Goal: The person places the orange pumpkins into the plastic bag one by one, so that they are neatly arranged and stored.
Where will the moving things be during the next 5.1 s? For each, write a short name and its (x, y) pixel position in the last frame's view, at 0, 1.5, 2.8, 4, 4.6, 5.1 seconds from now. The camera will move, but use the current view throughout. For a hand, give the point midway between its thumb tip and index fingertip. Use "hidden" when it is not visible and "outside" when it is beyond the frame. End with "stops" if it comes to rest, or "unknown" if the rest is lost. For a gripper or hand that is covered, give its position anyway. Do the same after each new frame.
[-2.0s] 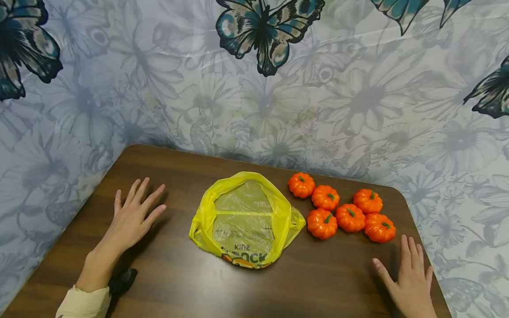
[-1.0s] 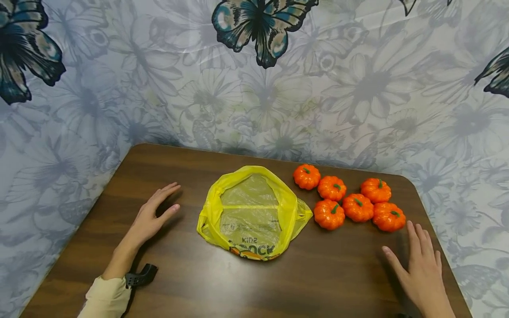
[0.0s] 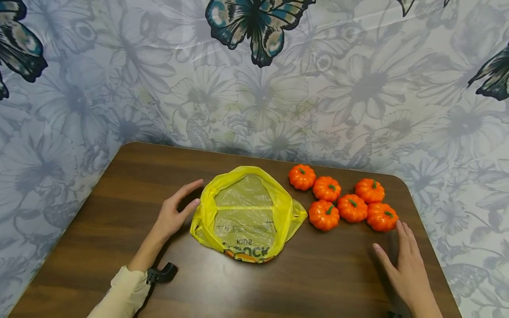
small orange pumpkin: (382, 217) (380, 219) (382, 217) (359, 199) (325, 191) (293, 192)
left hand: (198, 193) (206, 203) stops
right hand: (390, 234) (377, 213) (381, 215) (358, 198) (322, 189) (289, 192)

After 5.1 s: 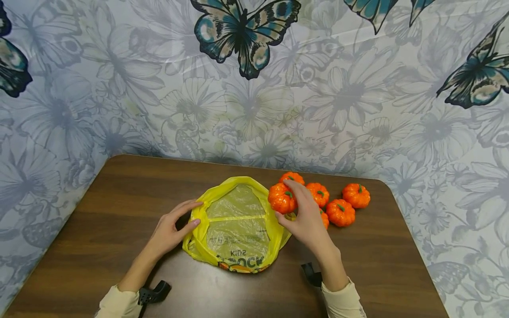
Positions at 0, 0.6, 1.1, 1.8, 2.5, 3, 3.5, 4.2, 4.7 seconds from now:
small orange pumpkin: (282, 199) (265, 198) (249, 196) (225, 198) (221, 205) (217, 208) stops
right hand: (279, 198) (261, 197) (245, 195) (221, 196) (216, 204) (212, 208) (212, 207) (223, 201) (246, 198)

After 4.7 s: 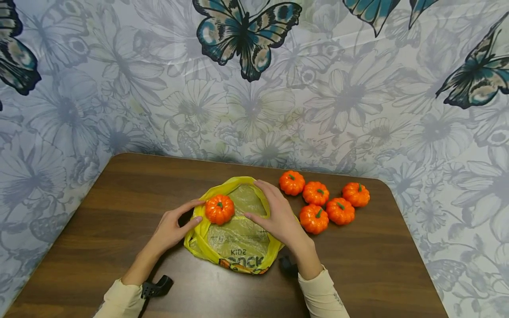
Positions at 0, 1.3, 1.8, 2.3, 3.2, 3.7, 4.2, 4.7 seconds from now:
small orange pumpkin: (313, 219) (313, 219) (313, 219) (314, 217) (312, 222) (313, 220) (313, 219) (303, 216)
right hand: (249, 199) (294, 207) (312, 208) (314, 214) (309, 223) (311, 220) (310, 219) (301, 216)

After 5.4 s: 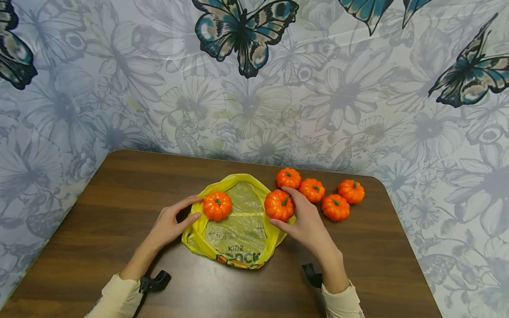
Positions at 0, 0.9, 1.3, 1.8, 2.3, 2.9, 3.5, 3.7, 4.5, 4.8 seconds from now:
small orange pumpkin: (279, 206) (244, 224) (233, 232) (227, 236) stops
right hand: (276, 206) (239, 225) (228, 234) (225, 236) (237, 237) (233, 236) (239, 229) (248, 223) (294, 199) (312, 195)

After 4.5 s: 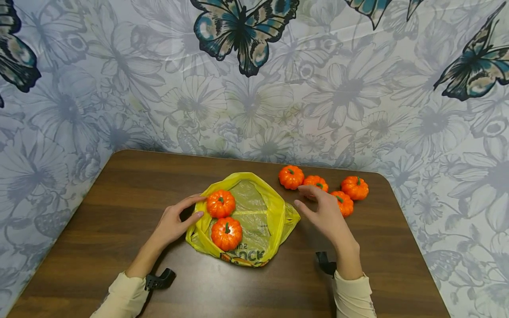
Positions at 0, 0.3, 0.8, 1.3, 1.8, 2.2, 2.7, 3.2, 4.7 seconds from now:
small orange pumpkin: (344, 203) (344, 203) (344, 203) (344, 203) (344, 203) (336, 206) (337, 205) (340, 201) (311, 195)
right hand: (297, 198) (315, 194) (338, 193) (352, 194) (347, 198) (338, 203) (339, 204) (342, 198) (312, 195)

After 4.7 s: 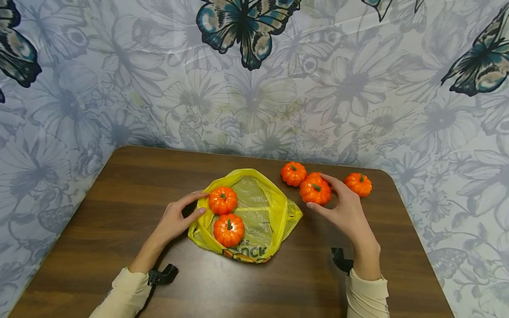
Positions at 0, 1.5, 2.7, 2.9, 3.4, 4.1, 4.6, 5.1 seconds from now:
small orange pumpkin: (315, 191) (288, 195) (262, 219) (260, 224) (256, 233) (250, 237) stops
right hand: (315, 191) (287, 196) (260, 222) (259, 226) (255, 234) (248, 237) (255, 216) (294, 189)

